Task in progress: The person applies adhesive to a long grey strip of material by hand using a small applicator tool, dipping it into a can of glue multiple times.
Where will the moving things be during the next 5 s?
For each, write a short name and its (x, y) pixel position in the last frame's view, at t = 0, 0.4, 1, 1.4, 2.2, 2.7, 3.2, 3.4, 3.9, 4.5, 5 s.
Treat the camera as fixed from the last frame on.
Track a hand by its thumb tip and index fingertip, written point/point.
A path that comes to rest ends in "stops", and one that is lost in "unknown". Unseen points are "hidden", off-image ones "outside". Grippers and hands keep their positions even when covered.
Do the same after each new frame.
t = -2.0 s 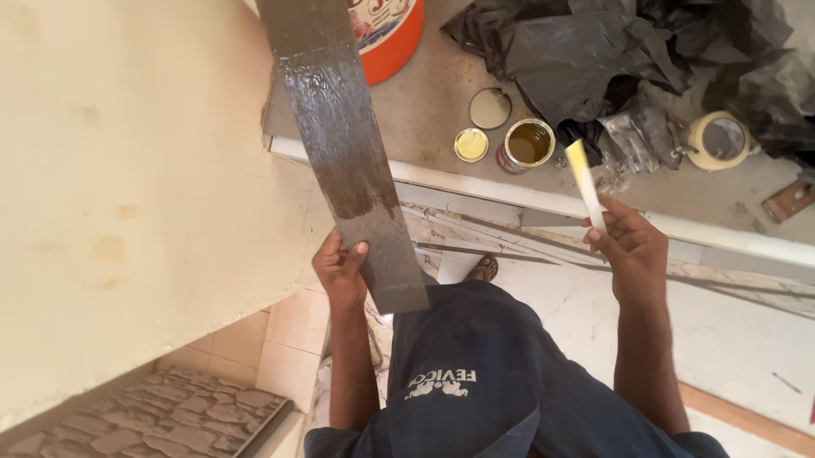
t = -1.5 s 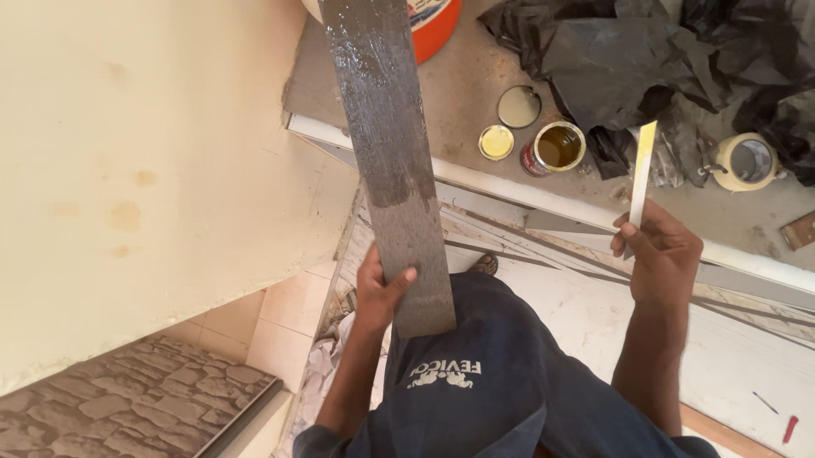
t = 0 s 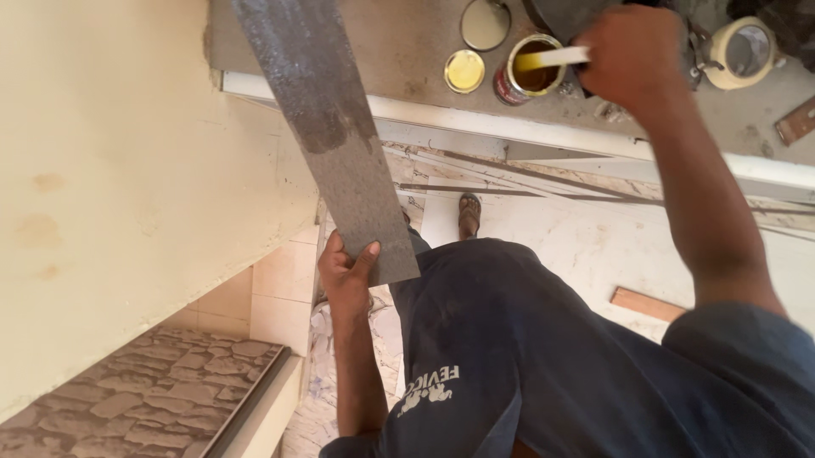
long grey laminate strip: (325, 121) (326, 119) (337, 123) (338, 116) (336, 119) (376, 138) (387, 138) (387, 138) (391, 138) (392, 152) (395, 168)
thin yellow-tipped glue spreader: (569, 56) (575, 80) (572, 65) (573, 75) (562, 69) (407, 127) (436, 156) (440, 161) (447, 174) (447, 193) (491, 166)
left hand: (378, 243)/(363, 220) (382, 235)/(368, 214) (388, 233)/(374, 211) (391, 229)/(377, 207) (393, 227)/(380, 204) (401, 220)/(391, 199) (410, 214)/(400, 195) (412, 213)/(399, 192) (410, 241)/(399, 202) (420, 259)/(409, 225) (407, 254)/(400, 231)
right hand: (593, 70)/(590, 64) (595, 93)/(598, 85) (574, 92)/(566, 85) (586, 92)/(570, 107) (573, 90)/(546, 82) (459, 126)/(413, 126) (460, 155)/(456, 156) (463, 163)/(459, 163) (487, 171)/(461, 167) (485, 191)/(450, 189) (500, 174)/(489, 167)

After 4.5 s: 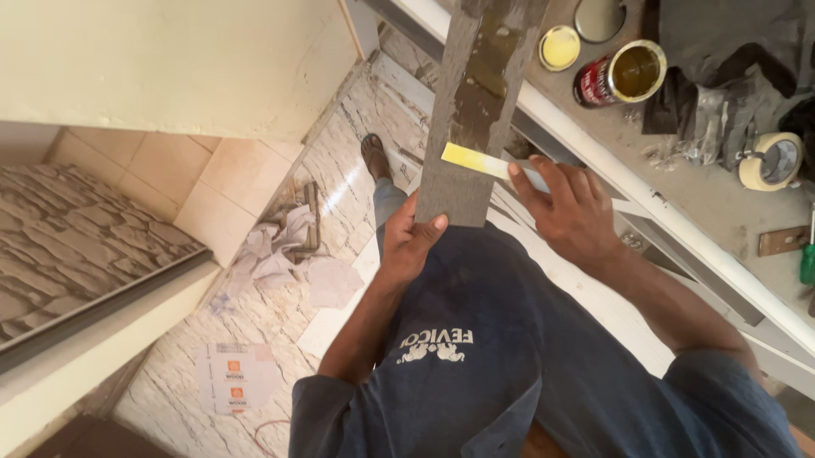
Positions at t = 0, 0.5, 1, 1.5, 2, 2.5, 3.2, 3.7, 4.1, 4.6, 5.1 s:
long grey laminate strip: (479, 102) (473, 118) (473, 113) (467, 103) (469, 100) (474, 94) (478, 102) (474, 98) (475, 97) (490, 93) (496, 94)
thin yellow-tipped glue spreader: (506, 170) (565, 168) (582, 85) (600, 45) (500, 103) (493, 43) (491, 41) (569, 11) (559, 29) (547, 51) (522, 60)
left hand: (442, 218)/(445, 182) (433, 206)/(434, 182) (434, 203)/(434, 180) (426, 199)/(421, 166) (422, 194)/(418, 161) (429, 194)/(424, 161) (434, 197)/(434, 161) (432, 192)/(433, 160) (430, 193)/(428, 159) (436, 191)/(435, 159) (446, 192)/(446, 158)
right hand: (538, 189)/(514, 168) (566, 180)/(563, 168) (575, 121)/(580, 94) (609, 70)/(603, 40) (543, 114)/(506, 105) (564, 54)/(501, 25) (553, 53)/(501, 45) (580, 29)/(569, 14) (649, 42)/(618, 4) (599, 71)/(567, 55) outside

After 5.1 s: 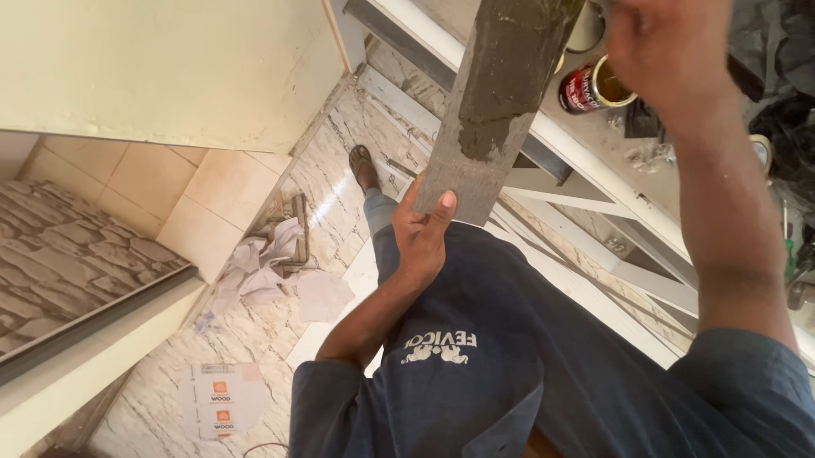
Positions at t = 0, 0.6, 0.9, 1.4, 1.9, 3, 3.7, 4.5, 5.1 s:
thin yellow-tipped glue spreader: (522, 69) (493, 79) (479, 57) (494, 135) (508, 169) (606, 155) outside (624, 56) hidden
right hand: (633, 3)/outside (536, 104)/(489, 79) (521, 71)/(474, 52) (530, 154)/(506, 133) (535, 180)/(508, 168) (624, 156)/(615, 144) (591, 20)/outside (632, 56)/(642, 38) (612, 69)/(598, 57)

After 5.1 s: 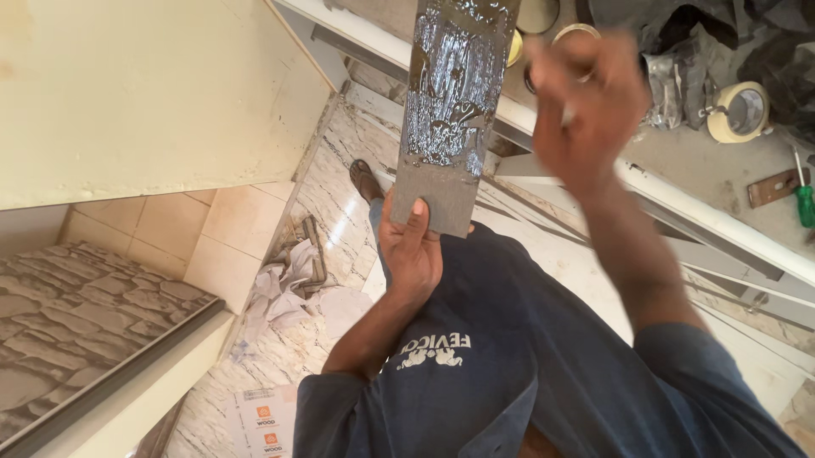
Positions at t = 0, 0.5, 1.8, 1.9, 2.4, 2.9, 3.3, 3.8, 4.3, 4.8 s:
long grey laminate strip: (452, 108) (457, 118) (493, 122) (499, 122) (504, 125) (499, 130) (497, 133) (490, 129) (486, 126) (476, 121)
thin yellow-tipped glue spreader: hidden hidden (499, 184) (505, 186) (512, 195) (510, 213) (514, 264) (464, 218) (472, 236) (518, 158)
left hand: (416, 203)/(420, 177) (427, 207)/(426, 175) (430, 251)/(448, 191) (416, 205)/(460, 178) (442, 102)/(527, 88) (457, 78)/(533, 72) (452, 77)/(526, 73) (450, 65)/(513, 65) (446, 61)/(508, 60) (436, 67)/(493, 63)
right hand: (548, 62)/(526, 54) (569, 42)/(543, 39) (542, 205)/(513, 183) (547, 206)/(518, 185) (538, 217)/(518, 193) (527, 224)/(514, 209) (533, 265)/(529, 256) (512, 243)/(480, 219) (518, 239)/(499, 228) (538, 173)/(531, 161)

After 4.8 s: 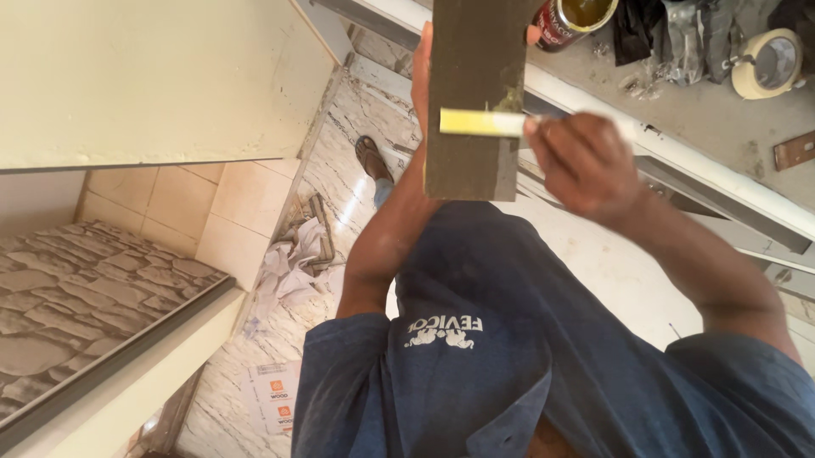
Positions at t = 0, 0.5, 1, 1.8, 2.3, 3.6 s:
long grey laminate strip: (475, 87) (482, 90) (479, 92) (494, 94) (505, 98) (513, 83)
thin yellow-tipped glue spreader: (520, 125) (524, 62) (512, 219) (530, 93) (546, 66) hidden
left hand: (431, 28)/(491, 20) (436, 31)/(494, 28) (428, 25)/(499, 21) (447, 14)/(518, 8) (461, 22)/(537, 32) (479, 32)/(536, 30)
right hand: (542, 140)/(533, 127) (576, 84)/(544, 73) (545, 224)/(530, 212) (558, 105)/(544, 98) (595, 101)/(568, 89) (630, 68)/(629, 51)

